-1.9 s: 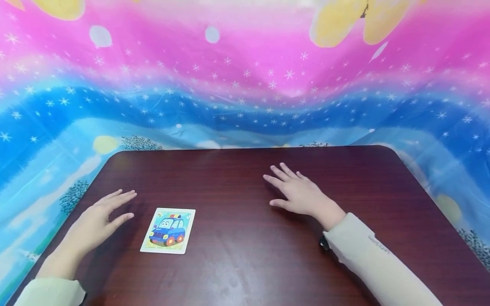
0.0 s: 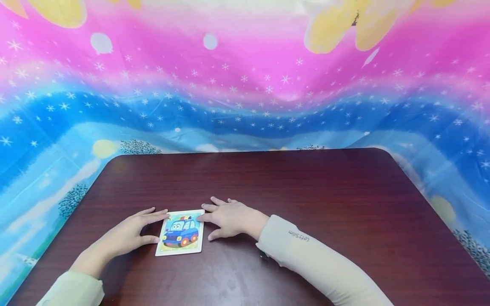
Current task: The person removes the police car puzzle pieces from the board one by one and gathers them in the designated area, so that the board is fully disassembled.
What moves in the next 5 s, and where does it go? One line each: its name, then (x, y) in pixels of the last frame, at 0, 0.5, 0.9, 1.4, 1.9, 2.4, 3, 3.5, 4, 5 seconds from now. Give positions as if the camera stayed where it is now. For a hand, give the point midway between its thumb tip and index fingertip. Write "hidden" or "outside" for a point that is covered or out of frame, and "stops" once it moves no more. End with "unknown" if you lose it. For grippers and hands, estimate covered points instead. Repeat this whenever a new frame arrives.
police car puzzle board: (181, 232) (193, 229) (207, 224) (223, 221) (238, 224) (253, 229) (262, 236) stops
blue corner puzzle piece with yellow spot: (173, 218) (173, 218) (173, 218) (173, 218) (173, 218) (173, 218) (173, 218) (173, 218) (173, 218) (246, 219)
left hand: (168, 229) (179, 227) (192, 222) (207, 220) (221, 223) (237, 227) (244, 233) (243, 235) (244, 238) (245, 239)

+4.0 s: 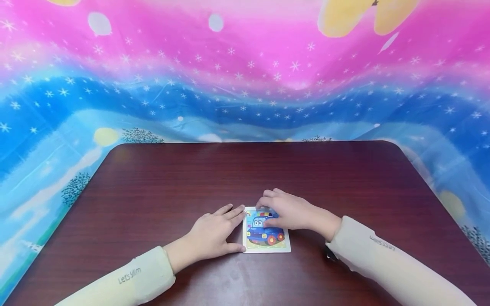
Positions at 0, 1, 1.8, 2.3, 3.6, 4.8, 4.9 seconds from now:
blue corner puzzle piece with yellow spot: (253, 215) (252, 214) (251, 214) (252, 213) (257, 208) (291, 196) (293, 197)
right hand: (262, 220) (256, 221) (256, 219) (255, 216) (260, 204) (295, 192) (297, 193)

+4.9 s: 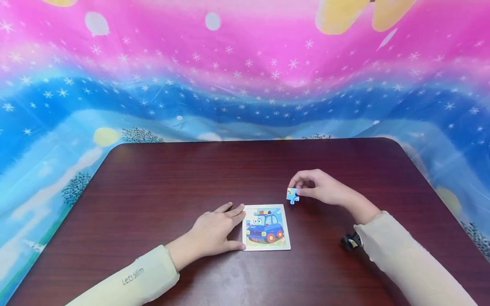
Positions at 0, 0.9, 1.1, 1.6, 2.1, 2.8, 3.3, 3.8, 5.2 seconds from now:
blue corner puzzle piece with yellow spot: (292, 195) (298, 202) stops
right hand: (297, 191) (300, 199) (301, 198) (291, 197) (268, 211) (262, 218) (263, 220) (263, 220) (260, 214)

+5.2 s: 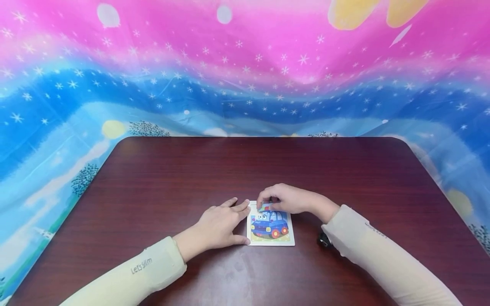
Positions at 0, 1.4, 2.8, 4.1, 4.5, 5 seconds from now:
puzzle piece with police siren lights: (266, 207) (281, 201) (321, 196) (324, 201) hidden hidden
right hand: (265, 210) (281, 199) (322, 194) (320, 193) (297, 201) (280, 215)

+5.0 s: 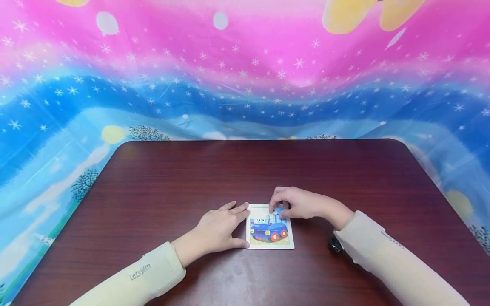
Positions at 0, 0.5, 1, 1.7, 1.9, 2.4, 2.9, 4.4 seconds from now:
light blue corner puzzle piece: (279, 212) (280, 211) (280, 211) (280, 212) (281, 212) (280, 211) (279, 210) (294, 201)
right hand: (278, 217) (280, 223) (280, 222) (280, 222) (279, 221) (279, 212) (278, 211) (293, 197)

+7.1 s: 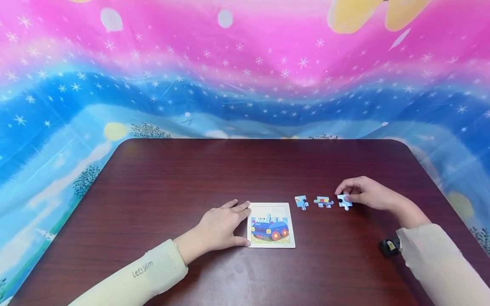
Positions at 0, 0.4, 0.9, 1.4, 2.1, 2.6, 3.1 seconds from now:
right hand: (345, 197) (349, 195) (322, 199) (283, 207) (266, 221) stops

